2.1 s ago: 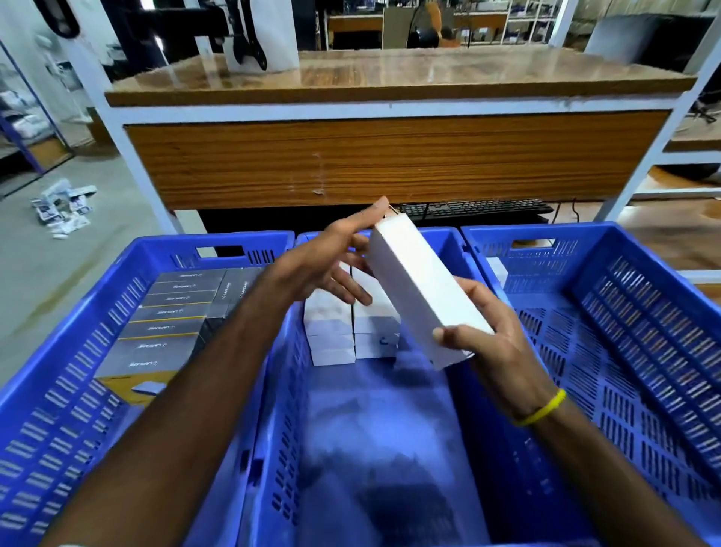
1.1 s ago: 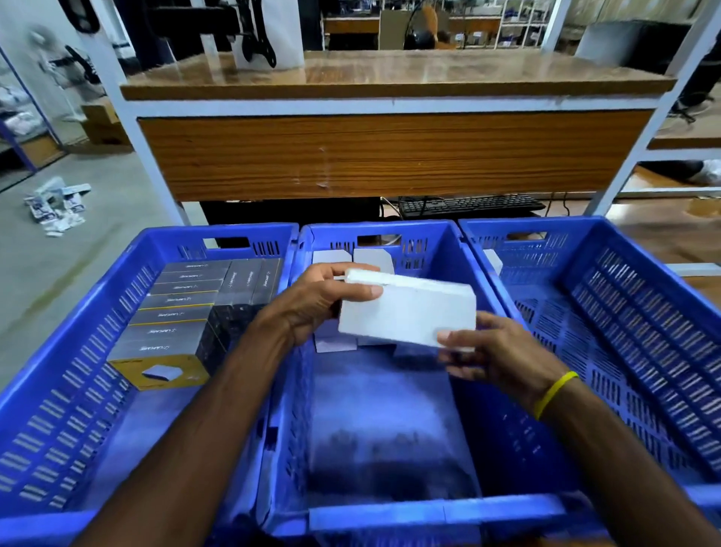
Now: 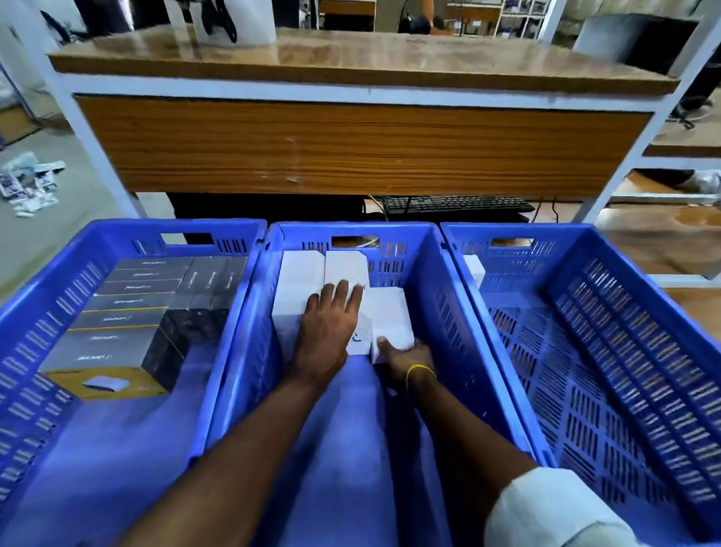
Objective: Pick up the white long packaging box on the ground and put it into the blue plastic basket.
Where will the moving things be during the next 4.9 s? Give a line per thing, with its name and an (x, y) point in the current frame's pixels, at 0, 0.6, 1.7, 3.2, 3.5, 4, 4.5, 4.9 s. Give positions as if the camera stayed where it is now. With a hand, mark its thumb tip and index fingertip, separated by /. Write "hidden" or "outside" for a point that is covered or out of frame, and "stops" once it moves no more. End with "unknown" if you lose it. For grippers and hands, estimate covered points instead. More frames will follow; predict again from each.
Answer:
long white box: (390, 320) (387, 315) (389, 335) stops
left hand: (329, 350)/(350, 290) (337, 355)/(349, 289) (112, 353)/(56, 294) unknown
right hand: (373, 337)/(397, 344) (393, 353)/(403, 341) (85, 374)/(142, 323) unknown

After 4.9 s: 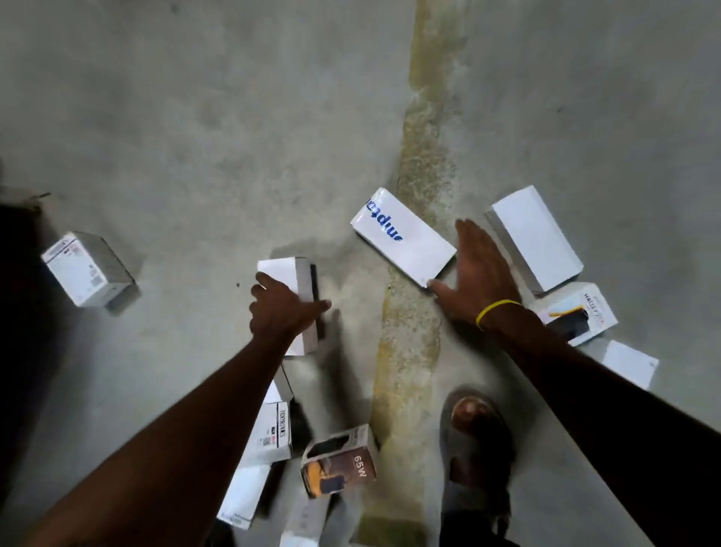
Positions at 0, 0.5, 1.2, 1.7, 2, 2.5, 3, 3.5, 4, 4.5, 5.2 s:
long white box: (288, 302) (268, 304) outside hidden hidden hidden hidden hidden hidden hidden hidden
long white box with blue lettering: (403, 237) (376, 255) outside hidden hidden hidden hidden hidden hidden hidden hidden
left hand: (332, 304)/(264, 283) (272, 310)/(286, 298) outside unknown
right hand: (431, 283)/(465, 223) (372, 280)/(382, 274) unknown

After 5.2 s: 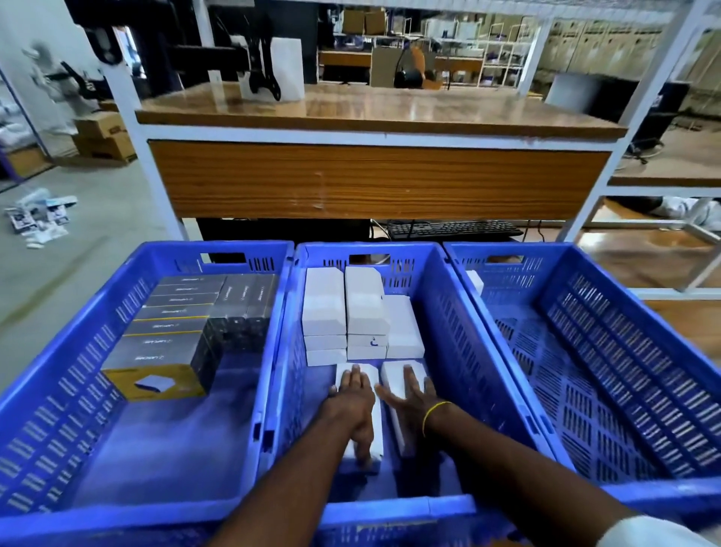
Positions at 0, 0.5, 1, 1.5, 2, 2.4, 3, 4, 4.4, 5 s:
long white box: (359, 413) (355, 414) (355, 414) (355, 414) (355, 414) (355, 414) (410, 404) (403, 306) (405, 305) (410, 305)
long white box with blue lettering: (407, 404) (426, 362) (415, 315) (414, 303) (412, 299) (425, 321) stops
left hand: (360, 458)/(359, 366) (409, 425)/(397, 371) (404, 377)/(394, 369) (398, 336)/(387, 336) (392, 342)/(381, 344) (343, 367)/(336, 357) (404, 404)/(382, 397) (397, 333)/(388, 280) (395, 342)/(388, 277) (370, 325)/(353, 265)
right hand: (407, 418)/(380, 372) (418, 417)/(401, 355) (403, 362)/(395, 320) (399, 349)/(410, 307) (408, 343)/(406, 298) (403, 382)/(406, 353) (409, 468)/(431, 391) (399, 332)/(409, 301) (407, 339)/(421, 286) (377, 308)/(394, 263)

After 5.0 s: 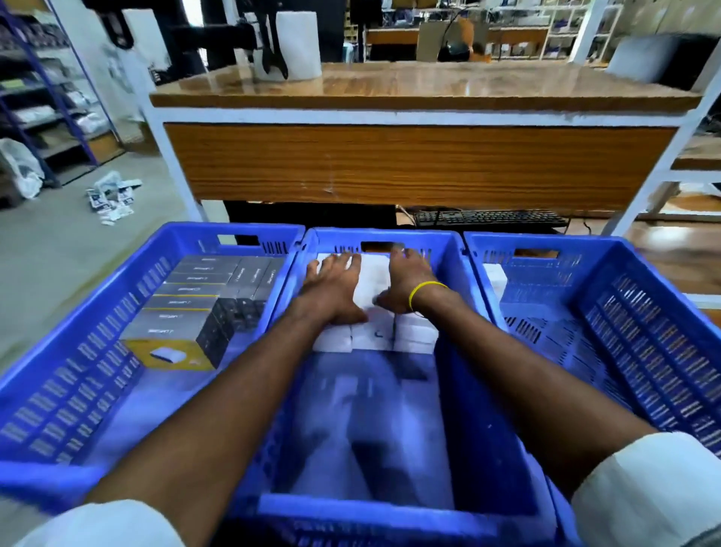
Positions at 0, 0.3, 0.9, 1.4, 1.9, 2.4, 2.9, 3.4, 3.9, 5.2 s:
left hand: (368, 317)/(356, 254) (232, 301)/(214, 253) outside unknown
right hand: (375, 300)/(398, 253) (232, 296)/(255, 260) outside unknown

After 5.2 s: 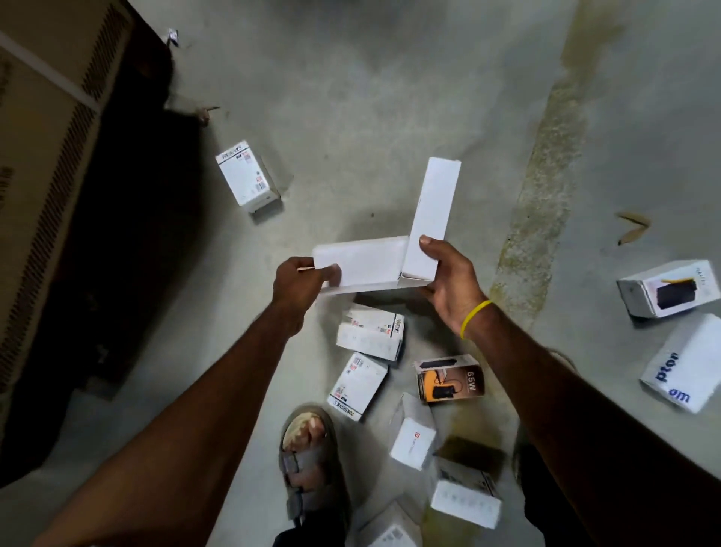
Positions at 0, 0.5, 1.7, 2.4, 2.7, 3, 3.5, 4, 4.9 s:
long white box: (366, 265) (423, 368) outside hidden hidden hidden hidden hidden hidden
long white box with blue lettering: (431, 219) (618, 395) hidden hidden hidden hidden hidden hidden hidden
left hand: (341, 272)/(322, 266) (388, 385)/(386, 361) unknown
right hand: (418, 245)/(405, 244) (570, 435)/(538, 409) unknown

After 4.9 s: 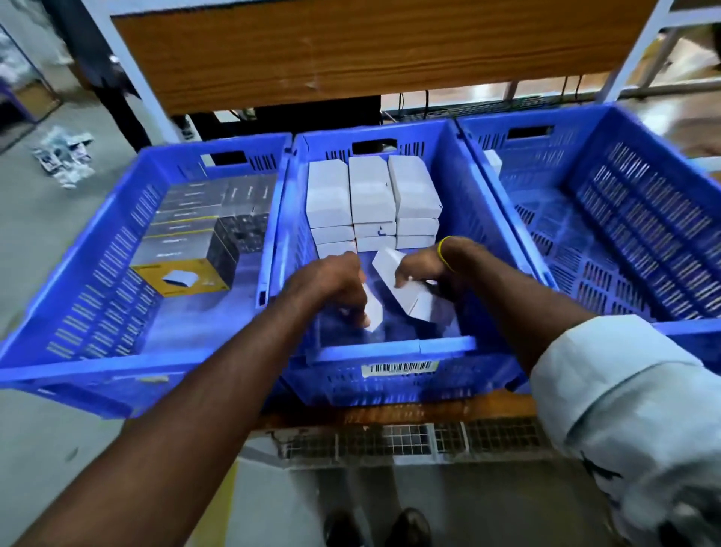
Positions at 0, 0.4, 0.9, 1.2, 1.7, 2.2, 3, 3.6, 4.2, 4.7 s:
long white box: (363, 305) (352, 298) (339, 281) (339, 280) (336, 280) (336, 278) (334, 283) (334, 283) (334, 283) hidden
long white box with blue lettering: (411, 286) (405, 297) (423, 288) (418, 285) (379, 280) (377, 275) (378, 275) (376, 279) (376, 279) hidden
left hand: (366, 323)/(354, 283) (346, 340)/(347, 291) (333, 325)/(365, 277) (336, 324)/(364, 270) (339, 331)/(344, 253) (365, 322)/(363, 252) (354, 326)/(364, 252) (361, 291)/(346, 242) (58, 354)/(41, 298) outside
right hand: (394, 292)/(411, 294) (389, 317)/(420, 302) (398, 308)/(427, 301) (379, 302)/(414, 291) (349, 289)/(386, 293) (389, 328)/(404, 313) (389, 326)/(400, 302) (389, 310)/(408, 287) (85, 451)/(35, 359) outside

